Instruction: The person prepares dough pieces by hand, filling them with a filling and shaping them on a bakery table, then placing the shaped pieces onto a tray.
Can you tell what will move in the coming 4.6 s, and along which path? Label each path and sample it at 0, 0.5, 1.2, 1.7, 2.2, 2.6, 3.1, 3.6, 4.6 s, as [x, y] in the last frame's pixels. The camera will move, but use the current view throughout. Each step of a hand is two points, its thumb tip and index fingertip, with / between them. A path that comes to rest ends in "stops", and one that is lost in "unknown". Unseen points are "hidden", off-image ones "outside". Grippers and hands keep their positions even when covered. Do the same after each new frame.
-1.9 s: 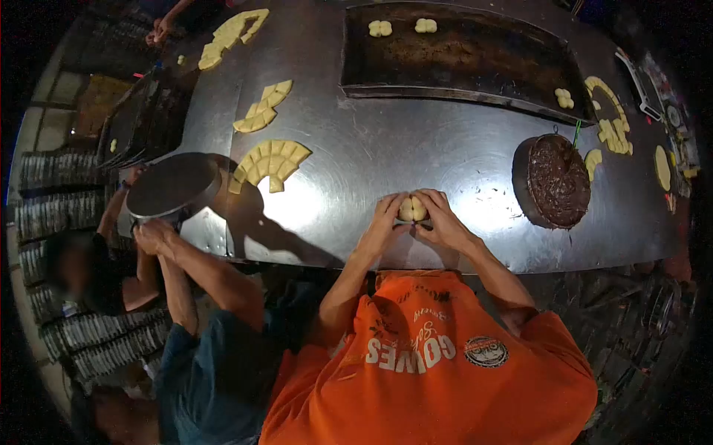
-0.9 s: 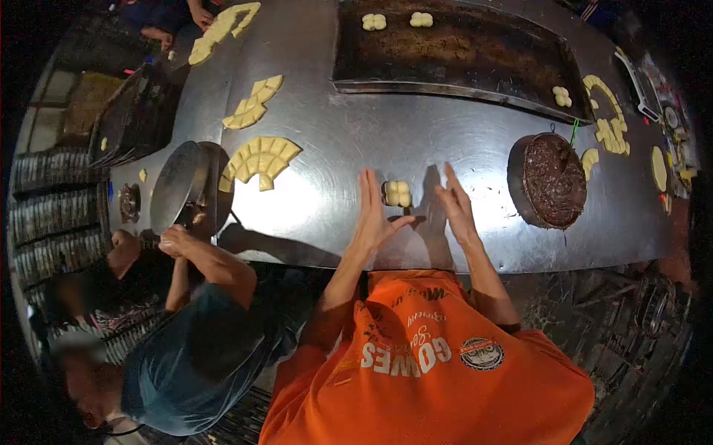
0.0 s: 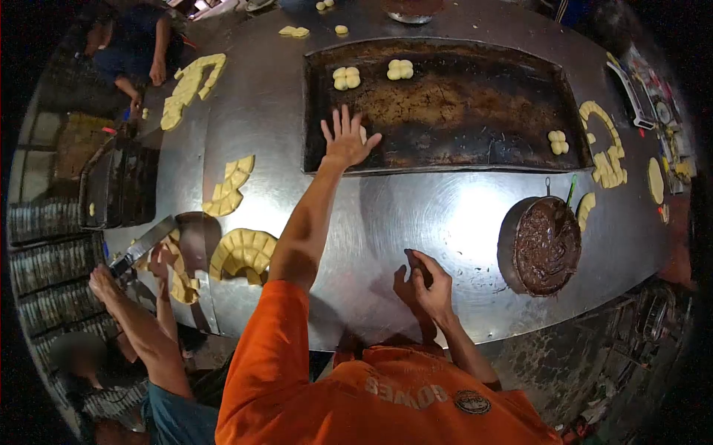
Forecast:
yellow dough piece: hidden hidden hidden hidden [216, 268] [377, 303] [448, 314] [528, 273] [435, 315]
left hand: [381, 141]/[360, 117] [337, 288]/[319, 275] [251, 245]/[246, 248] [347, 293]/[335, 285] [223, 262]/[215, 262] [369, 313]/[365, 294] [432, 325]/[432, 310] [417, 306]/[419, 292] [401, 314]/[408, 283]
right hand: [418, 269]/[416, 252] [401, 298]/[399, 281] [373, 321]/[367, 309] [420, 298]/[417, 286] [412, 304]/[406, 294] [380, 322]/[371, 300] [459, 319]/[450, 299] [533, 283]/[529, 273] [442, 332]/[450, 298]

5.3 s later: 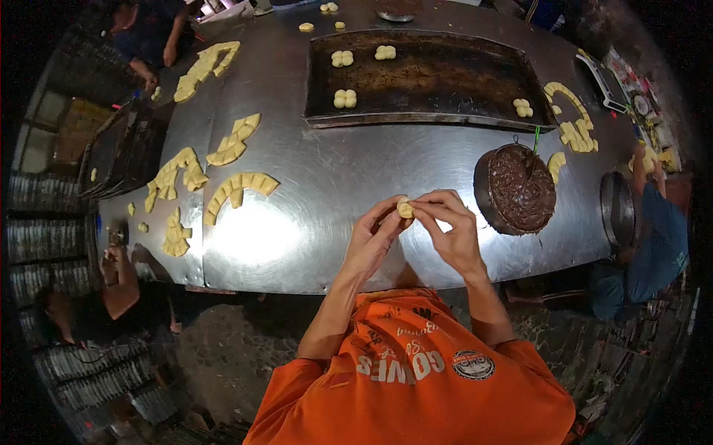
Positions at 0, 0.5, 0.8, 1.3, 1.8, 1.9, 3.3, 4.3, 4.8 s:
yellow dough piece: [404, 209] [405, 207] [420, 201] [408, 228] hidden hidden [395, 200] stops
yellow dough piece: [382, 234] [382, 234] [382, 234] [382, 234] [323, 247] [319, 252] [326, 225] [477, 228] [511, 217]
yellow dough piece: [361, 233] [361, 233] [361, 233] [328, 222] [317, 225] stops
yellow dough piece: [378, 245] [378, 245] [378, 245] [378, 245] [336, 240] [324, 251] stops
left hand: [394, 211]/[404, 197] [404, 219]/[402, 199] [354, 216]/[346, 204] [351, 230]/[339, 220] [331, 251]/[324, 237] [325, 255]/[318, 241] [322, 232]/[318, 217] [462, 235]/[460, 222] [444, 220]/[444, 211]
right hand: [417, 216]/[415, 199] [415, 212]/[417, 199] [430, 209]/[428, 203] [421, 227]/[421, 224] [394, 225]/[397, 220] [390, 243]/[392, 237] [392, 210]/[391, 193] [484, 233]/[477, 221] [518, 224]/[512, 215]

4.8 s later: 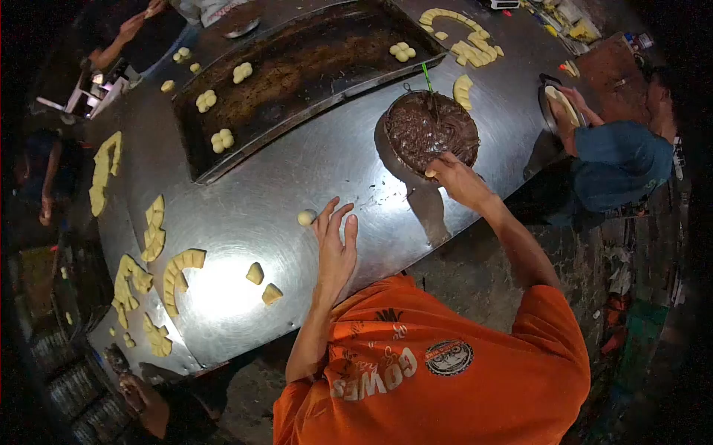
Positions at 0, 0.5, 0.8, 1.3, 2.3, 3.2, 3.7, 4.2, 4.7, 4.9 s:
yellow dough piece: [431, 171] [381, 222] [328, 234] [294, 270] [251, 284] hidden hidden hidden hidden hidden
left hand: [353, 219]/[351, 208] [368, 222]/[368, 199] [302, 240]/[303, 211] [292, 277]/[279, 251] [257, 285]/[252, 271] [227, 328]/[220, 316] [235, 310]/[229, 300] [262, 273]/[246, 270] [253, 291]/[246, 283] [255, 286]/[249, 275]
right hand: [444, 174]/[432, 168] [393, 211]/[381, 204] [344, 246]/[331, 221] [303, 267]/[294, 258] [262, 287]/[250, 279] [280, 259]/[281, 257] [292, 279]/[287, 276] [281, 266]/[278, 264] [308, 278]/[300, 273] [301, 256]/[298, 247]

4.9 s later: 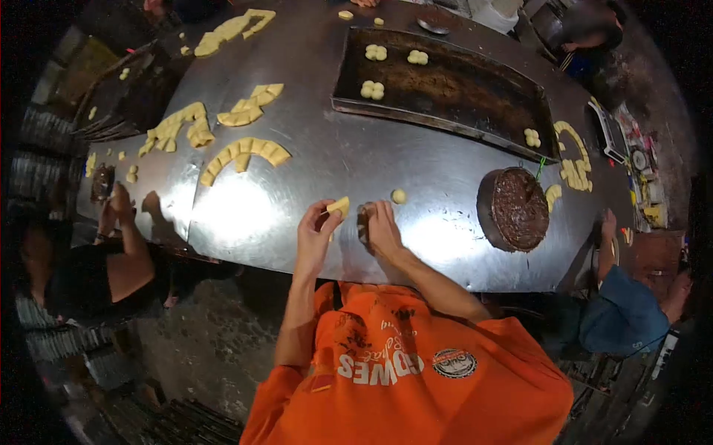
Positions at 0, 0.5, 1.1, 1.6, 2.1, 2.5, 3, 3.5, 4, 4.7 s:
yellow dough piece: [338, 206] [363, 197] [442, 222] [513, 225] [509, 234] [497, 229] [437, 198] [405, 199] [377, 197] hidden
left hand: [338, 213]/[333, 201] [354, 201]/[356, 192] [433, 216]/[430, 219] [441, 215]/[442, 208] [428, 206]/[432, 202] [476, 230]/[479, 212] [428, 200]/[425, 171] [398, 209]/[405, 192] [386, 209]/[380, 188] [289, 234]/[281, 221]
right hand: [368, 223]/[371, 214] [404, 200]/[405, 185] [452, 224]/[441, 212] [515, 238]/[513, 227] [511, 235]/[508, 232] [508, 228]/[501, 215] [448, 216]/[448, 198] [413, 213]/[413, 194] [392, 203]/[389, 191] [352, 247]/[346, 239]

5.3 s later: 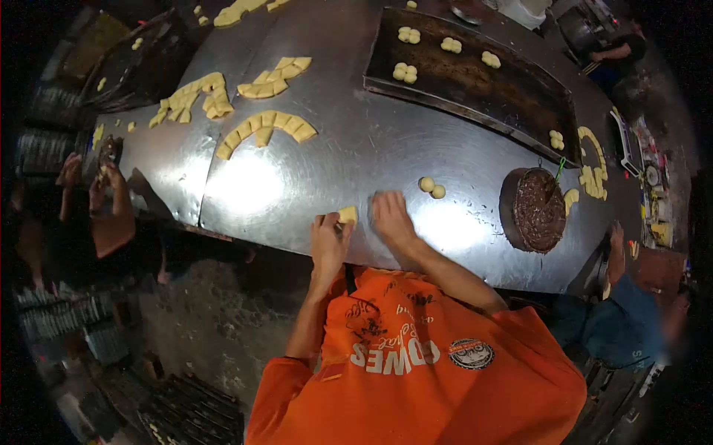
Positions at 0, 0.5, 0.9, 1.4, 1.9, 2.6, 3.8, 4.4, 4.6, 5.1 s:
yellow dough piece: [348, 215] [358, 206] [351, 200] [337, 206] [327, 210] [336, 200] [479, 234] [526, 229] [530, 234] [488, 226]
left hand: [346, 226]/[338, 217] [357, 213]/[351, 204] [350, 205]/[343, 195] [333, 210]/[327, 199] [324, 218]/[318, 207] [334, 207]/[327, 195] [477, 229]/[475, 223] [468, 214]/[468, 208] [472, 213]/[473, 208] [484, 212]/[488, 195]
right hand: [379, 212]/[378, 202] [397, 214]/[394, 202] [400, 201]/[399, 189] [428, 210]/[424, 204] [400, 206]/[398, 196] [404, 215]/[405, 205] [490, 237]/[481, 225] [529, 234]/[529, 226] [534, 233]/[531, 227] [504, 229]/[498, 218]

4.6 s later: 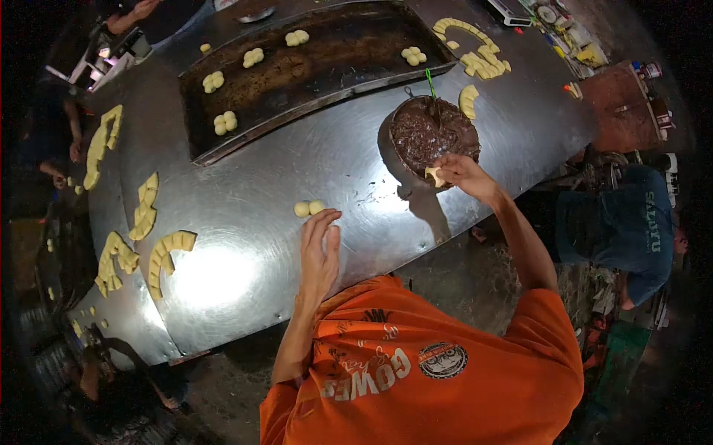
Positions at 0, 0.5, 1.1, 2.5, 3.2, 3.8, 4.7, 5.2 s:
yellow dough piece: [436, 176] [362, 221] [294, 259] [239, 280] hidden hidden [290, 248] [300, 221]
left hand: [333, 225]/[337, 214] [341, 218]/[340, 193] [292, 272]/[288, 243] [247, 285]/[237, 271] [203, 323]/[196, 308] [202, 329]/[197, 318] [297, 258]/[278, 246] [307, 225]/[293, 206]
right hand: [437, 173]/[431, 167] [381, 212]/[369, 204] [304, 251]/[294, 240] [251, 281]/[244, 272] [284, 290]/[275, 289] [278, 266]/[269, 260] [313, 192]/[311, 182] [332, 228]/[334, 213]

